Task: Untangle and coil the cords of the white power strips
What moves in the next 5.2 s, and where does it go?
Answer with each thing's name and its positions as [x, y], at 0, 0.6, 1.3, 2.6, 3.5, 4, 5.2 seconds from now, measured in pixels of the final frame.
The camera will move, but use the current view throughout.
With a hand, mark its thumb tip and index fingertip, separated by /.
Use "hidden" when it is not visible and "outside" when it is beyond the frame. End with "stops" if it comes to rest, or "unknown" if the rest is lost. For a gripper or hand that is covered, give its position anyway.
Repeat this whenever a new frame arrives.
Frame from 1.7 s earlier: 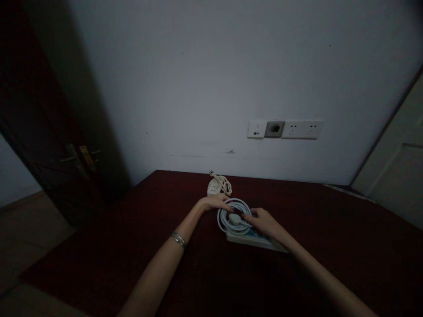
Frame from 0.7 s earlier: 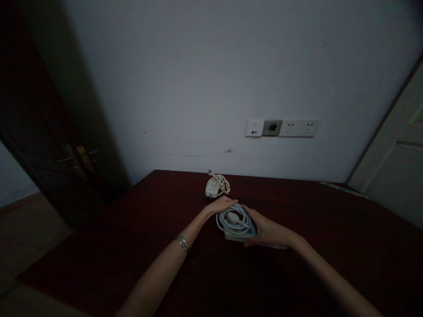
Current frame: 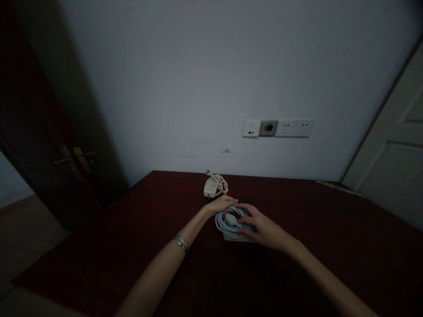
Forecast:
left hand: [240, 201]/[236, 209] [240, 201]/[236, 209] [241, 199]/[235, 207] [241, 198]/[233, 206] [241, 208]/[236, 214] [235, 212]/[232, 215] [232, 218]/[235, 214]
right hand: [240, 230]/[236, 226] [238, 226]/[231, 217] [239, 233]/[228, 217] [235, 235]/[226, 218] [236, 238]/[229, 217] [240, 238]/[232, 222] [260, 226]/[258, 209]

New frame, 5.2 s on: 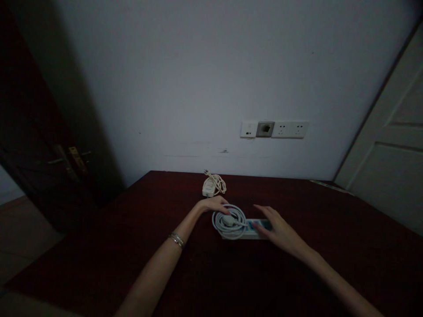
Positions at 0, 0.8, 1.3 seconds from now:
left hand: [230, 217]/[233, 213] [232, 230]/[234, 223] [227, 220]/[232, 219]
right hand: [257, 224]/[255, 208] [243, 225]/[241, 223] [241, 219]/[239, 206]

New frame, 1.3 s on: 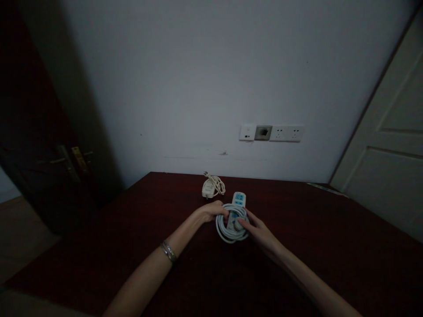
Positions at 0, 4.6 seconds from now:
left hand: [226, 220]/[231, 218] [234, 208]/[239, 209]

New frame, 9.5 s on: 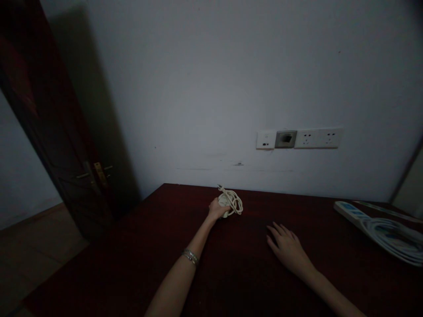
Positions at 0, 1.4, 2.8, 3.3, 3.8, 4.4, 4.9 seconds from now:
cream-white power strip with tangled cord: [229, 203] [256, 208] [252, 232] [252, 235] [251, 236] stops
left hand: [230, 208]/[224, 201] [259, 227]/[247, 201] [255, 247]/[245, 224] [256, 248]/[246, 227] [241, 231]/[239, 227] [231, 223]/[236, 206] [230, 221]/[231, 209]
right hand: [268, 237]/[268, 228] [262, 200]/[258, 200] [261, 217]/[267, 220] [254, 230]/[254, 233] [255, 232]/[253, 234] [271, 234]/[259, 232] [258, 230]/[251, 226]

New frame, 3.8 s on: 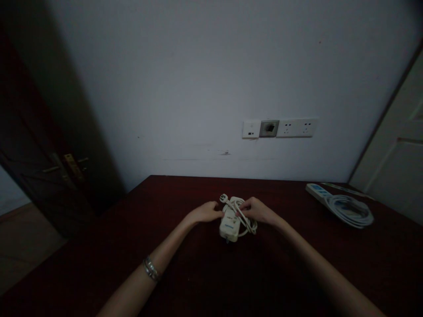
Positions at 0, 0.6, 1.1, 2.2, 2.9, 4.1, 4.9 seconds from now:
left hand: [225, 215]/[224, 211] [217, 208]/[222, 192] [215, 207]/[217, 195] [216, 206]/[218, 197] [214, 207]/[216, 198] [230, 209]/[233, 196] [228, 207]/[225, 188]
right hand: [238, 214]/[237, 216] [252, 215]/[242, 214] [241, 212]/[235, 209] [242, 207]/[239, 199] [240, 208]/[237, 198] [237, 202]/[231, 199] [239, 210]/[230, 202]

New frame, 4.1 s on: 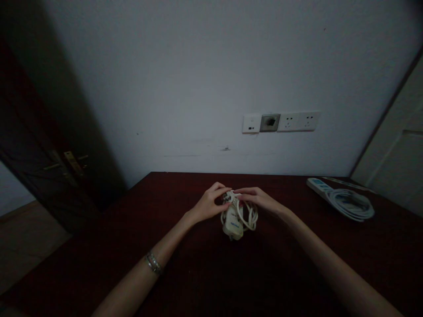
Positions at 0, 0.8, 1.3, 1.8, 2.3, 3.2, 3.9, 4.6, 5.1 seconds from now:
cream-white power strip with tangled cord: [236, 216] [236, 215] [237, 215] [239, 218] [241, 221] [240, 222] [238, 222] [240, 220] [227, 207]
left hand: [230, 204]/[234, 190] [228, 202]/[226, 183] [227, 201]/[224, 186] [223, 206]/[222, 199] [223, 207]/[222, 203] [230, 209]/[232, 198] [232, 209]/[229, 196] [232, 211]/[231, 206] [226, 198]/[226, 202]
right hand: [237, 197]/[232, 194] [240, 204]/[231, 196] [238, 201]/[234, 199] [236, 196]/[234, 198] [236, 197]/[234, 200] [242, 198]/[234, 195] [235, 205]/[236, 203] [240, 206]/[236, 199] [240, 204]/[231, 198]

